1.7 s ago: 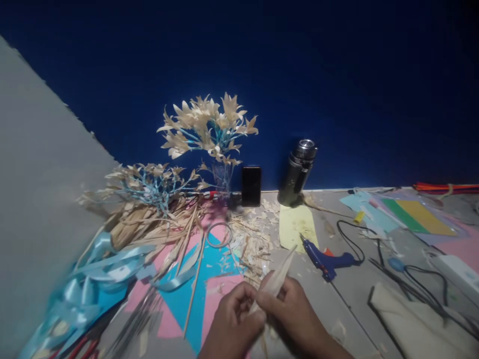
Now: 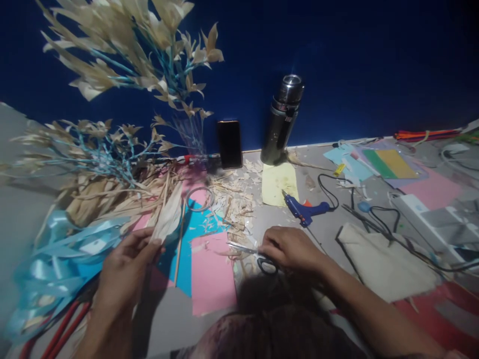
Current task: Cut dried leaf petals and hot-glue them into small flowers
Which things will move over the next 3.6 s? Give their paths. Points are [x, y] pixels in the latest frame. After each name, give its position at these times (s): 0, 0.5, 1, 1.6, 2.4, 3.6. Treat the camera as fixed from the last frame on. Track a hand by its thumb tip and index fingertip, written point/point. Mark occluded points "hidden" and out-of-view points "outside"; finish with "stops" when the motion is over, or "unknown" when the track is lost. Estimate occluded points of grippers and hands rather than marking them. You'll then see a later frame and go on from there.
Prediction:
wide pale dried leaf: [168, 218] [175, 235] stops
small black-handled scissors: [255, 255] [245, 251] [262, 257] stops
thin dried leaf strip: hidden hidden [238, 229] [261, 221] [257, 236] hidden
left hand: [163, 238]/[155, 233] [213, 230]/[221, 227] [233, 225]/[233, 233] [263, 251]/[264, 260] [262, 257]/[264, 272] [258, 283]/[246, 285]
right hand: [260, 246]/[266, 249] [248, 258]/[253, 254] [240, 232]/[237, 219] [255, 220]/[261, 230] [254, 223]/[252, 229] [274, 206]/[280, 215]

